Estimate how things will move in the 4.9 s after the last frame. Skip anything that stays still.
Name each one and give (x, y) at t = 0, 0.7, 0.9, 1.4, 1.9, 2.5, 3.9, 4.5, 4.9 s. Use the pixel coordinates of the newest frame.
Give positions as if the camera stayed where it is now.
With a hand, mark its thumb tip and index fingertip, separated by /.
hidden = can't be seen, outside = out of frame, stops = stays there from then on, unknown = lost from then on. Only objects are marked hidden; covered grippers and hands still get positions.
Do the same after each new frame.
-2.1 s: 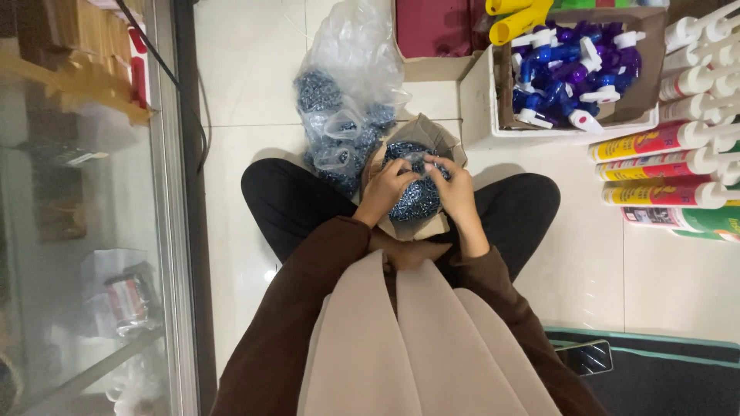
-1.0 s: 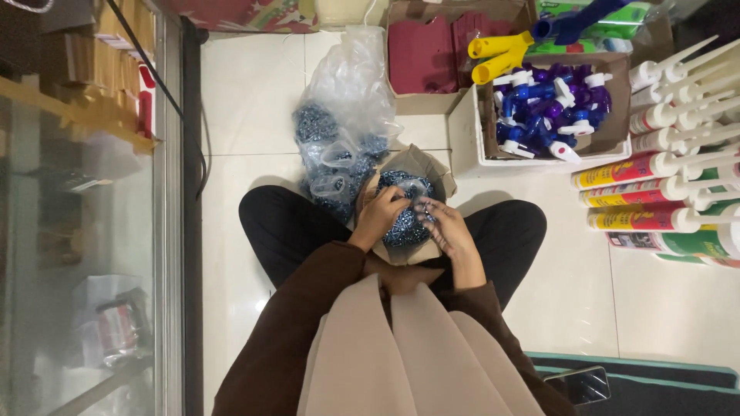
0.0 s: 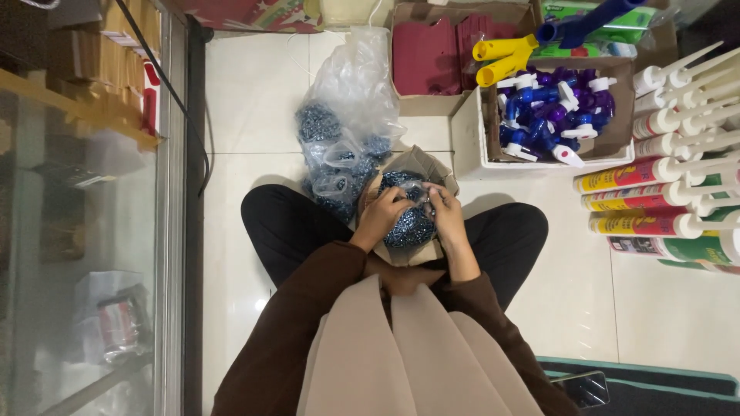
handful of bluish metal tacks: (429, 207) (430, 197) (436, 198) (431, 193) (442, 198) (432, 205) (435, 193) stops
right hand: (433, 189)/(423, 185) (421, 187)/(414, 184) (432, 192)/(429, 186) (417, 184)/(417, 181) (428, 190)/(430, 186) (439, 195)/(429, 185) (424, 189)/(421, 178) (437, 185)/(429, 180) (429, 198)/(429, 182)

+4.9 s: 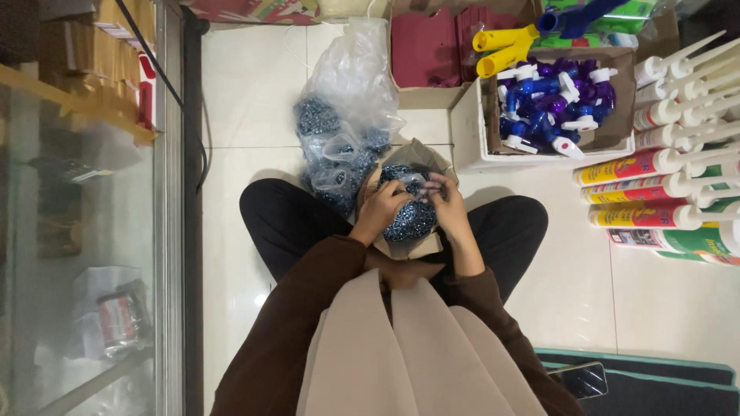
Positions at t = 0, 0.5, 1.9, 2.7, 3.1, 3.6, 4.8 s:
small clear plastic bag of bluish metal tacks: (410, 208) (413, 207) (411, 204) (410, 193) (411, 192) (411, 203) (409, 209)
handful of bluish metal tacks: hidden hidden hidden hidden hidden (422, 222) (437, 191)
right hand: (429, 191)/(429, 174) (444, 172)/(440, 164) (447, 183)/(446, 178) (384, 240)/(383, 231) (393, 238)/(396, 223) (428, 215)/(418, 208) (426, 186)/(425, 177)

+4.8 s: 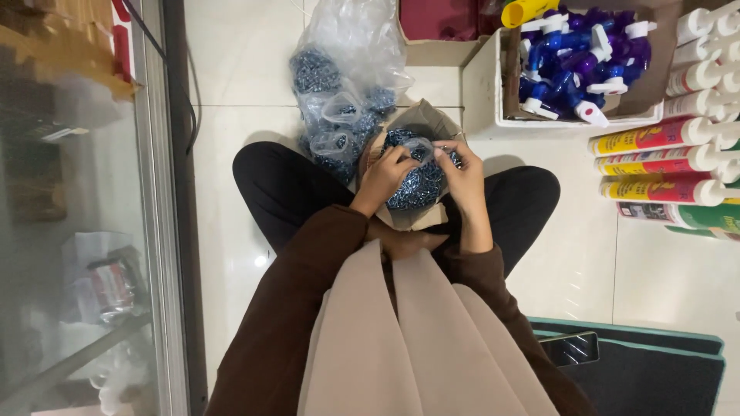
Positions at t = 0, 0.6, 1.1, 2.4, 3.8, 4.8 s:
handful of bluish metal tacks: (449, 156) (440, 171) (440, 164) (440, 161) (433, 157) (439, 167)
right hand: (437, 150)/(436, 140) (441, 166)/(438, 149) (438, 153)/(437, 139) (444, 148)/(439, 136) (431, 158)/(426, 139) (441, 162)/(438, 143)

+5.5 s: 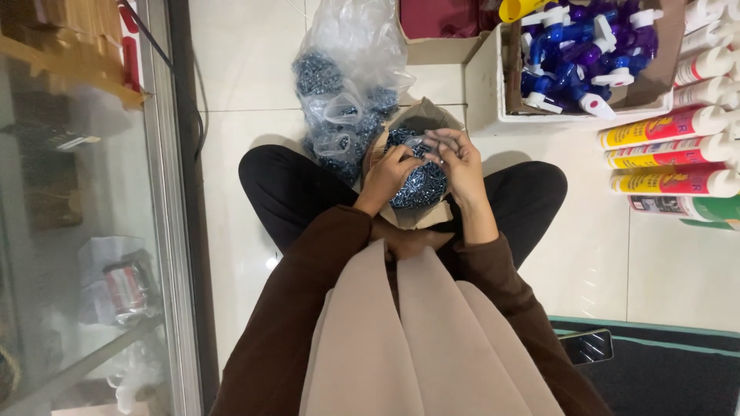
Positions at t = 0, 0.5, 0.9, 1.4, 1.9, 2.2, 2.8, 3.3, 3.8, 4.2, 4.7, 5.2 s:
small clear plastic bag of bluish metal tacks: (420, 176) (418, 174) (421, 173) (418, 175) (422, 158) (422, 157) (421, 155) (419, 168) stops
handful of bluish metal tacks: hidden hidden hidden hidden hidden hidden hidden (441, 188) (447, 164) (444, 151) (447, 150) (441, 155)
right hand: (440, 146)/(438, 131) (431, 137)/(430, 122) (442, 135)/(439, 122) (429, 146)/(423, 127) (402, 213)/(399, 205) (392, 210)/(394, 202) (387, 204)/(399, 197) (446, 183)/(436, 177) (439, 157)/(432, 153) (435, 141)/(424, 134) (435, 142)/(427, 136) (445, 151)/(440, 141)

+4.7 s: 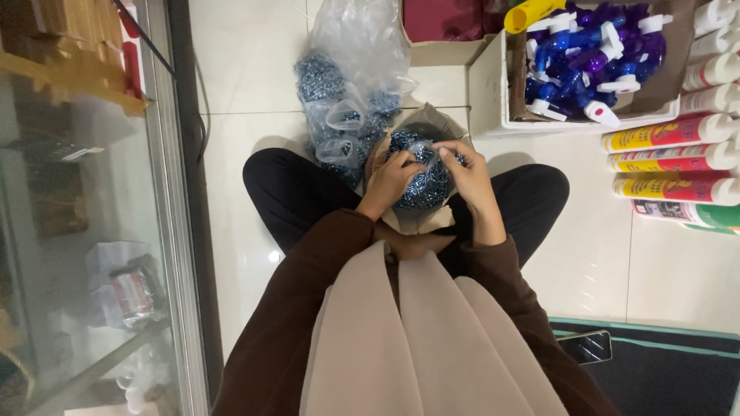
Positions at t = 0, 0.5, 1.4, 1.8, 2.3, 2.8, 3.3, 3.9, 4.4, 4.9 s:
handful of bluish metal tacks: (453, 157) (446, 159) (444, 151) (451, 154) (451, 156) (445, 154) (444, 157) (443, 160) (433, 156) hidden
right hand: (441, 149)/(433, 143) (451, 156)/(446, 145) (440, 146)/(439, 137) (442, 147)/(442, 136) (459, 147)/(448, 144) (433, 146)/(423, 144) (433, 147)/(423, 139) (438, 157)/(431, 144) (430, 157)/(421, 144) (436, 151)/(433, 132)

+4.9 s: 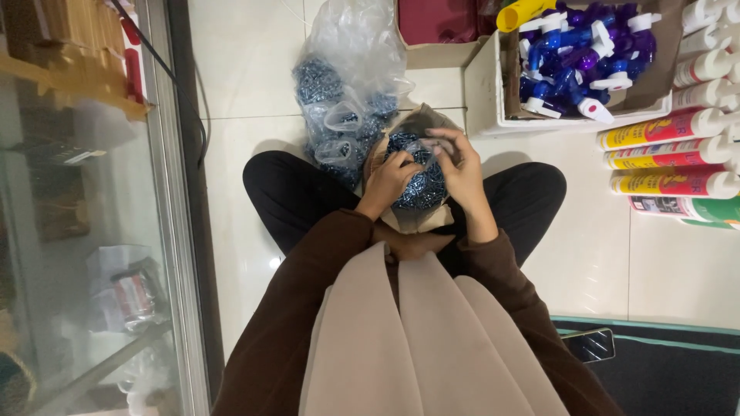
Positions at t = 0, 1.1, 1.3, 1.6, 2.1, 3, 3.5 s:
handful of bluish metal tacks: hidden hidden hidden hidden (427, 199) (432, 155) (440, 149)
right hand: (435, 149)/(431, 130) (397, 212)/(400, 196) (399, 209)/(401, 195) (393, 205)/(395, 199) (422, 188)/(414, 184) (425, 156)/(421, 149) (433, 148)/(428, 137)

